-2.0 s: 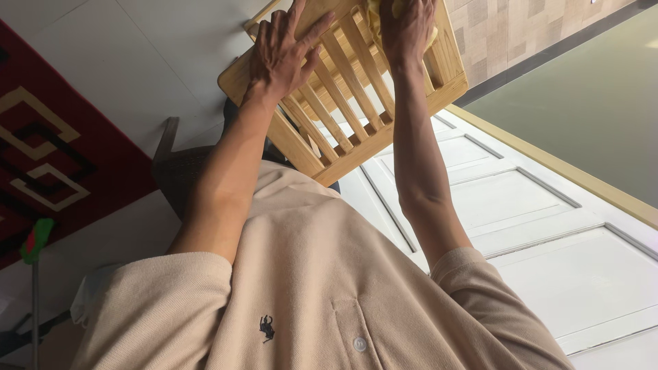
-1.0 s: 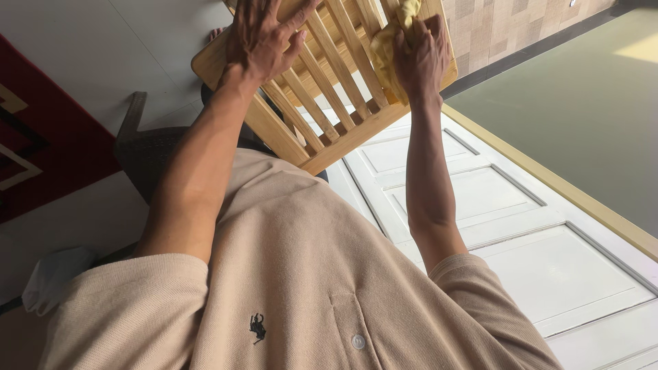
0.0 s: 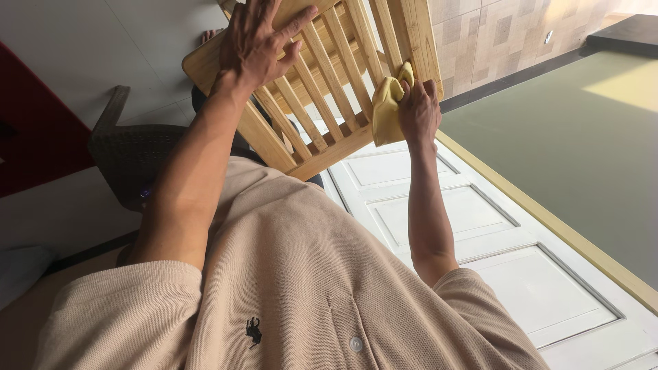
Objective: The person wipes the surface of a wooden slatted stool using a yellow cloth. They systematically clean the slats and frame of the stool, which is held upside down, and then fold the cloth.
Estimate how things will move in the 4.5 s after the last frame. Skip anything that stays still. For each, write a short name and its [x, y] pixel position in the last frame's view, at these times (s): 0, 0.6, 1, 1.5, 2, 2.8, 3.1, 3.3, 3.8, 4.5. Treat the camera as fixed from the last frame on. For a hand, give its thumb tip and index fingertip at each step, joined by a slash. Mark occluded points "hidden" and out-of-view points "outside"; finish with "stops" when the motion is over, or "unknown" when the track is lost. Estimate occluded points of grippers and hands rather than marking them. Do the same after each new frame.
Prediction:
yellow cloth: [391, 105] [375, 56] [374, 57] [387, 95] [368, 40] [372, 46] [375, 71] [385, 97] [391, 44] [395, 46]
left hand: [292, 38]/[309, 9] [289, 41]/[309, 11] [294, 39]/outside [328, 54]/outside [326, 51]/outside [325, 49]/[309, 0] [325, 51]/[309, 1] [326, 50]/[308, 2] [327, 50]/[308, 1] [326, 56]/outside
right hand: [405, 82]/[410, 90] [384, 18]/[389, 4] [379, 30]/[390, 3] [400, 73]/[404, 55] outside [371, 37]/[390, 7] [380, 39]/[387, 15] [395, 70]/[395, 52] [392, 9]/outside [394, 21]/[388, 15]

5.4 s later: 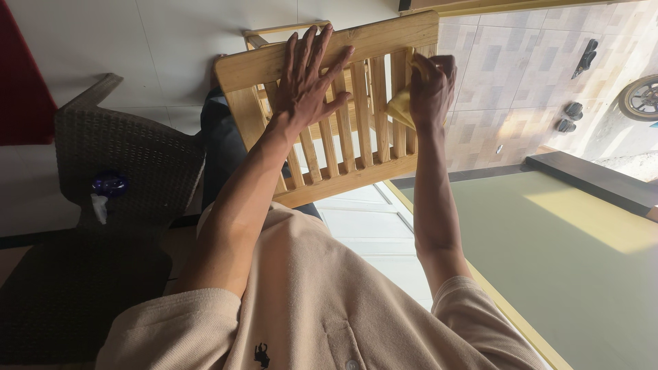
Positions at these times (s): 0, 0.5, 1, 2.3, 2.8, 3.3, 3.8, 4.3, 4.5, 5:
yellow cloth: [405, 103] [399, 117] [383, 86] [380, 119] [380, 98] [384, 123] [387, 138] [385, 61] [381, 75] [385, 143]
left hand: [353, 97]/[351, 45] [351, 97]/[352, 44] [352, 93]/[364, 45] [354, 95]/[369, 53] stops
right hand: [415, 70]/[413, 61] [393, 125]/[414, 98] [383, 81]/[407, 67] [383, 119]/[396, 108] [381, 98]/[392, 86] [380, 124]/[399, 112] [384, 144]/[398, 131] [374, 70]/[397, 55] [375, 79]/[397, 65] [383, 142]/[402, 130]

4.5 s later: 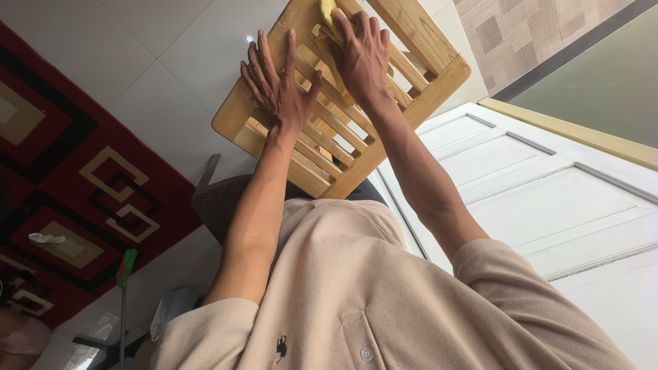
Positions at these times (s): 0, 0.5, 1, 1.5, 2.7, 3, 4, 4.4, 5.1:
yellow cloth: [329, 33] [384, 92] [377, 77] [328, 17] [371, 99] [367, 93] [363, 99] [379, 117] [315, 87]
left hand: [318, 71]/[288, 31] [318, 68]/[291, 30] [319, 70]/[291, 32] [316, 70]/[288, 29] [298, 66]/[286, 31] [299, 66]/[286, 34] [299, 66]/[286, 34] [310, 85]/[286, 36] [287, 142]/[283, 43]
right hand: [326, 41]/[336, 10] [382, 92]/[393, 66] [373, 82]/[380, 61] [325, 37]/[327, 8] [366, 113]/[375, 89] [360, 107]/[369, 85] [360, 108]/[366, 85] [376, 115]/[389, 106] [306, 90]/[319, 67]

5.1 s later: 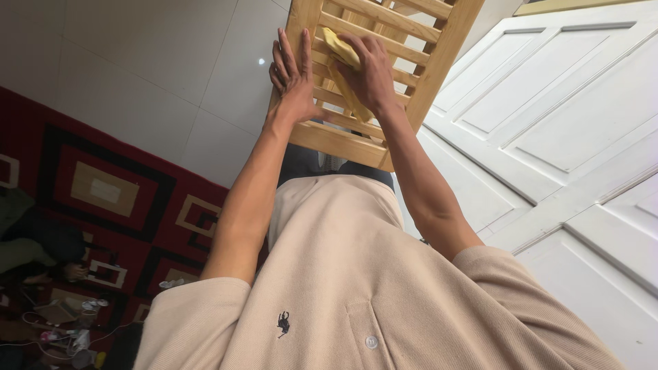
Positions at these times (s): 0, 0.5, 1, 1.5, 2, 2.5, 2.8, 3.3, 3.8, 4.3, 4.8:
yellow cloth: [342, 60] [337, 61] [392, 87] [401, 94] [362, 76] [320, 49] [332, 68] [394, 92] [403, 99] [348, 83] [347, 78]
left hand: [333, 124]/[302, 34] [337, 122]/[299, 34] [335, 123]/[300, 37] [335, 124]/[299, 38] [334, 121]/[295, 33] [329, 121]/[291, 33] [336, 125]/[300, 39] [336, 123]/[283, 73] [344, 129]/[285, 89] stops
right hand: [336, 67]/[341, 40] [329, 63]/[332, 42] [387, 86]/[395, 68] [396, 89]/[403, 73] [355, 69]/[361, 56] [308, 57]/[316, 37] [323, 67]/[329, 44] [388, 90]/[396, 71] [405, 113]/[405, 75] [353, 81]/[347, 58] [350, 80]/[338, 63]

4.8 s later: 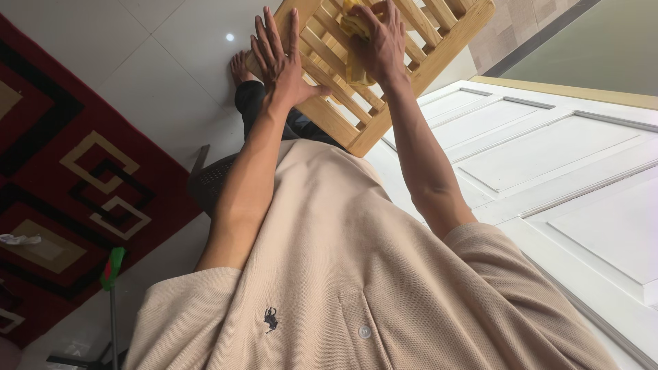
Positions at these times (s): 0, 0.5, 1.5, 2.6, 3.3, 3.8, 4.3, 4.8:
yellow cloth: [356, 37] [399, 87] [339, 31] [394, 69] [360, 54] [395, 86] [354, 51] [394, 107]
left hand: [330, 94]/[289, 13] [331, 95]/[290, 14] [329, 93]/[289, 10] [332, 94]/outside [323, 84]/[351, 7] [316, 94]/[372, 18] [315, 92]/[365, 9] [315, 96]/[370, 10]
right hand: [357, 41]/[354, 16] [393, 85]/[396, 71] [331, 23]/outside [387, 66]/[399, 62] [353, 55]/[368, 40] [391, 80]/[411, 82] [344, 56]/[358, 43] [403, 103]/[417, 99]

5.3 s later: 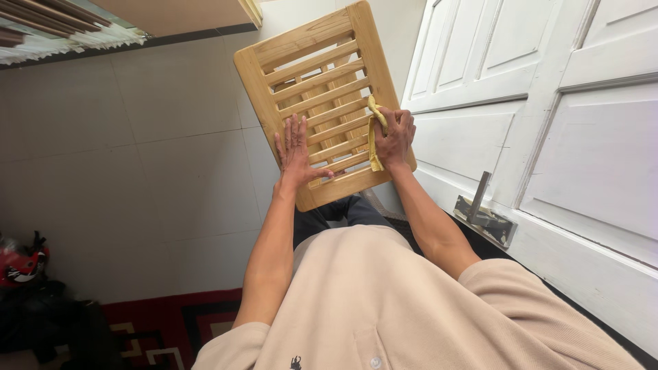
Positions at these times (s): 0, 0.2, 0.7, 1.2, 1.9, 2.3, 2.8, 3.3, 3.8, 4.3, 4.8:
yellow cloth: [375, 127] [377, 125] [381, 126] [328, 143] [388, 135] [375, 138] [323, 153] [389, 129] [332, 153] [308, 162] [378, 140]
left hand: [336, 181]/[303, 119] [337, 180]/[303, 118] [337, 183]/[304, 118] [334, 180]/[302, 118] [337, 184]/[304, 120] [337, 185]/[303, 121] [334, 182]/[302, 121] [308, 185]/[305, 121] [304, 187]/[302, 123] [305, 182]/[303, 122] [311, 197]/[302, 124]
right hand: [376, 121]/[379, 109] [377, 120]/[380, 108] [378, 119]/[382, 109] [327, 151]/[325, 138] [379, 133]/[384, 120] [362, 132]/[370, 127] [324, 164]/[325, 147] [372, 138]/[400, 114] [327, 157]/[341, 142] [307, 171]/[309, 152] [370, 144]/[380, 127]

